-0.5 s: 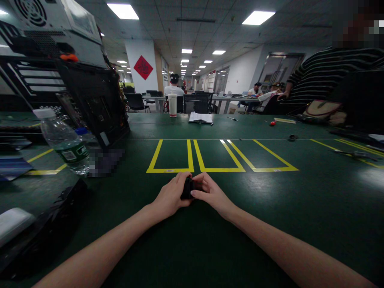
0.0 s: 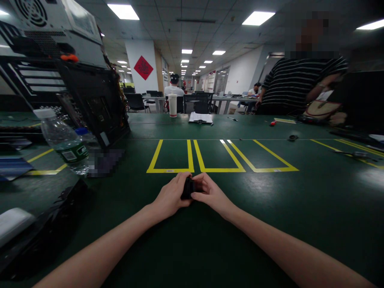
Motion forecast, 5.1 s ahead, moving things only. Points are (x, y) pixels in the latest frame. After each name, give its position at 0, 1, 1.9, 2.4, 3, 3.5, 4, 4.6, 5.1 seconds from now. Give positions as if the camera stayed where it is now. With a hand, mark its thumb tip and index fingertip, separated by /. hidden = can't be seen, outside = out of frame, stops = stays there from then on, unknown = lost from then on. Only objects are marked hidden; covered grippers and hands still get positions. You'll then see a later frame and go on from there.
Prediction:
small black round device: (188, 189) (189, 189) (188, 189) (188, 189) (190, 219) (187, 228) stops
left hand: (192, 200)/(193, 177) (192, 200)/(193, 177) (192, 200)/(194, 177) (192, 201)/(193, 177) (193, 235)/(196, 202) (191, 239)/(194, 207) stops
right hand: (193, 194)/(193, 183) (193, 190)/(191, 182) (194, 186)/(193, 183) (194, 187)/(193, 183) (196, 231)/(196, 211) (195, 231)/(194, 220) (195, 236)/(195, 221) (196, 231)/(197, 220) (197, 237)/(197, 222)

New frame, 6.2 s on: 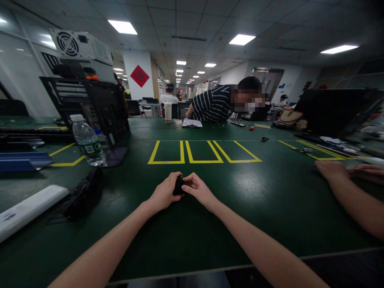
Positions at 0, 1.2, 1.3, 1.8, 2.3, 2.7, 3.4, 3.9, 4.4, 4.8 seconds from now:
small black round device: (179, 186) (179, 186) (178, 186) (179, 186) (178, 187) (178, 193) stops
left hand: (182, 196)/(183, 177) (181, 196)/(183, 177) (181, 196)/(182, 177) (182, 197)/(183, 177) (182, 197)/(183, 177) (183, 202)/(184, 181) stops
right hand: (184, 188)/(184, 182) (183, 189)/(182, 179) (183, 193)/(183, 182) (184, 192)/(184, 180) (181, 190)/(181, 182) (181, 192)/(181, 186) (182, 197)/(185, 186) (181, 197)/(183, 187) (182, 191)/(181, 187) (182, 195)/(182, 190)

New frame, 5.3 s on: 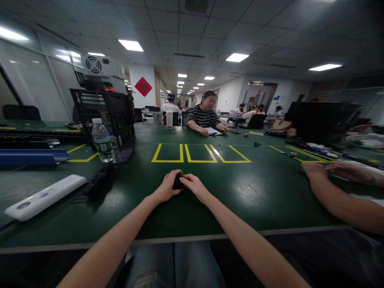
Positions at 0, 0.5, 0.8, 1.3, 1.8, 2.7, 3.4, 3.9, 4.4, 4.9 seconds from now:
small black round device: (178, 182) (178, 181) (178, 182) (178, 181) (178, 181) (178, 180) (178, 180) (180, 169) (182, 165) (182, 165)
left hand: (182, 190)/(184, 173) (183, 189)/(184, 173) (182, 190)/(184, 174) (182, 190)/(184, 173) (182, 189)/(183, 173) (182, 189)/(183, 172) (182, 188)/(183, 171) (184, 176)/(185, 163) (184, 172)/(186, 160) (183, 172)/(186, 159)
right hand: (181, 179)/(181, 178) (181, 177)/(182, 178) (181, 179)/(181, 179) (181, 178)/(181, 178) (181, 178)/(181, 176) (181, 181)/(181, 177) (182, 176)/(182, 176) (183, 169)/(182, 166) (185, 165)/(184, 161) (185, 163)/(184, 160)

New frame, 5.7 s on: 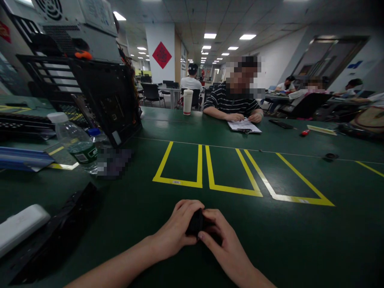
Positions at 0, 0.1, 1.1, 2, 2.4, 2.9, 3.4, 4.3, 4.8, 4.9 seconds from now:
right hand: (202, 232)/(199, 216) (203, 230)/(200, 218) (203, 232)/(200, 217) (202, 222)/(202, 213) (202, 231)/(201, 218) (201, 228)/(199, 217) (202, 226)/(200, 213) (202, 231)/(200, 217) stops

